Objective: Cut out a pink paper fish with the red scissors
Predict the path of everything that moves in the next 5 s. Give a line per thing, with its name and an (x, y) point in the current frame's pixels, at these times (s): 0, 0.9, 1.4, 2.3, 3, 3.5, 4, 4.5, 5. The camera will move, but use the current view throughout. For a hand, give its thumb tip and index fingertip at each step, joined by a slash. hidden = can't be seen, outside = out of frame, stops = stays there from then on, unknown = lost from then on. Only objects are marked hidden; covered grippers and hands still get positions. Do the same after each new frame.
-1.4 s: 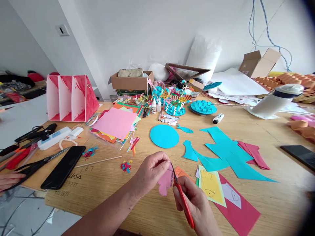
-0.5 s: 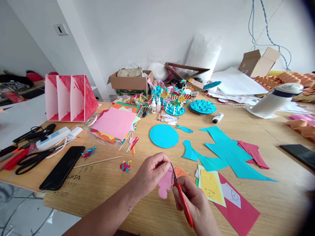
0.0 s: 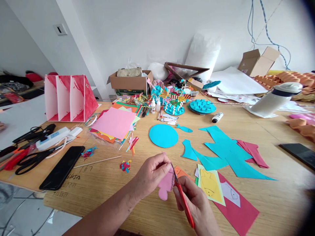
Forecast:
pink paper fish: (165, 184) (166, 180) (166, 178) (166, 172) (164, 174) (165, 175) (167, 177) (168, 178) (169, 181)
red-handled scissors: (182, 196) (184, 181) (181, 175) (182, 172) (179, 189) (181, 194) (182, 196) (183, 196) (184, 198)
left hand: (172, 165)/(168, 172) (171, 163)/(167, 171) (171, 164)/(169, 162) (170, 164)/(165, 169) (167, 162)/(163, 168) (168, 164)/(163, 170) (169, 165)/(164, 171) (171, 166)/(165, 172) (171, 167)/(166, 174)
right hand: (169, 186)/(178, 197) (171, 177)/(176, 178) (167, 175)/(176, 173) (169, 171)/(177, 169) (168, 182)/(175, 188) (167, 183)/(173, 191) (169, 184)/(175, 194) (170, 184)/(175, 195) (173, 185)/(176, 195)

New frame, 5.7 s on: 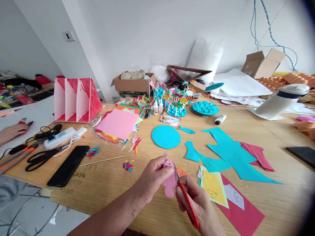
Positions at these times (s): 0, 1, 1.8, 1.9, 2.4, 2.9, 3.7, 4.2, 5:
pink paper fish: (170, 181) (168, 182) (163, 167) (164, 166) (161, 149) (159, 145) (157, 143) (160, 149) (155, 144)
red-handled scissors: (186, 197) (185, 180) (186, 171) (185, 168) (175, 149) (175, 152) (173, 161) (175, 155) (171, 164)
left hand: (174, 169)/(168, 174) (173, 167)/(169, 173) (163, 153)/(158, 162) (163, 151)/(159, 160) (167, 147)/(164, 150) (163, 145)/(162, 147) (161, 141)/(160, 145) (167, 148)/(164, 152) (159, 144)/(159, 147)
right hand: (173, 183)/(178, 196) (169, 181)/(178, 178) (173, 168)/(177, 168) (172, 166)/(176, 164) (163, 149)/(171, 149) (166, 150)/(171, 151) (166, 152)/(168, 161) (166, 152)/(171, 152) (163, 155)/(165, 165)

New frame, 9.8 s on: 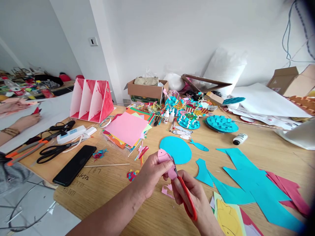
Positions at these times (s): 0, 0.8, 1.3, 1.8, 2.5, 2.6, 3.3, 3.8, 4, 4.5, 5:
left hand: (173, 162)/(172, 168) (170, 163)/(168, 167) (169, 163)/(168, 168) (166, 158)/(163, 163) (166, 160)/(164, 168) (166, 161)/(164, 167) (166, 160)/(163, 166) (166, 161)/(163, 167) stops

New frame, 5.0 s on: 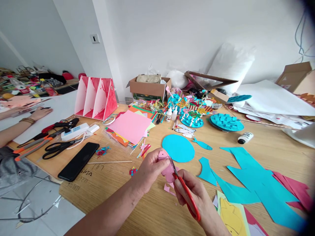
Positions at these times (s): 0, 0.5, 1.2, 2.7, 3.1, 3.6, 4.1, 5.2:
pink paper fish: (167, 165) (167, 167) (167, 167) (166, 168) (165, 168) (168, 175) (166, 177) (152, 154)
red-handled scissors: (184, 187) (182, 188) (183, 187) (181, 188) (186, 179) (183, 178) (181, 179) (175, 181)
left hand: (172, 159)/(167, 164) (171, 160)/(166, 164) (172, 162)/(166, 166) (170, 163)/(165, 167) (171, 162)/(167, 167) (170, 162)/(166, 168) (161, 168)/(160, 168) (155, 149)/(153, 151)
right hand: (173, 176)/(176, 189) (172, 177)/(175, 189) (171, 178)/(177, 189) (171, 178)/(177, 190) (176, 175)/(180, 178) (170, 179)/(179, 176) (168, 181)/(177, 176) (172, 180)/(173, 180)

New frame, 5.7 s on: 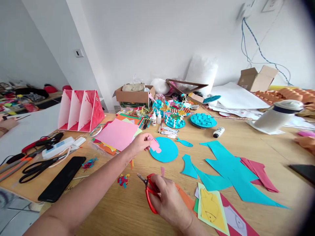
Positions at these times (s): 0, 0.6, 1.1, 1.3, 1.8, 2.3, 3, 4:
pink paper fish: (155, 145) (155, 158) (155, 168) (149, 161) (145, 139) (146, 137) stops
red-handled scissors: (150, 191) (146, 195) (133, 219) (135, 215) (138, 205) (141, 201) (141, 201) hidden
left hand: (153, 143)/(152, 143) (154, 152)/(154, 154) (149, 165)/(149, 165) (144, 160)/(143, 160) (143, 136)/(142, 134) (146, 136)/(145, 133) (152, 149)/(157, 149) (161, 186)/(167, 181)
right hand: (153, 190)/(153, 192) (149, 198)/(146, 196) (140, 219)/(135, 219) (141, 218)/(136, 217) (148, 211)/(141, 210) (149, 207)/(143, 204) (147, 206)/(142, 201) unknown

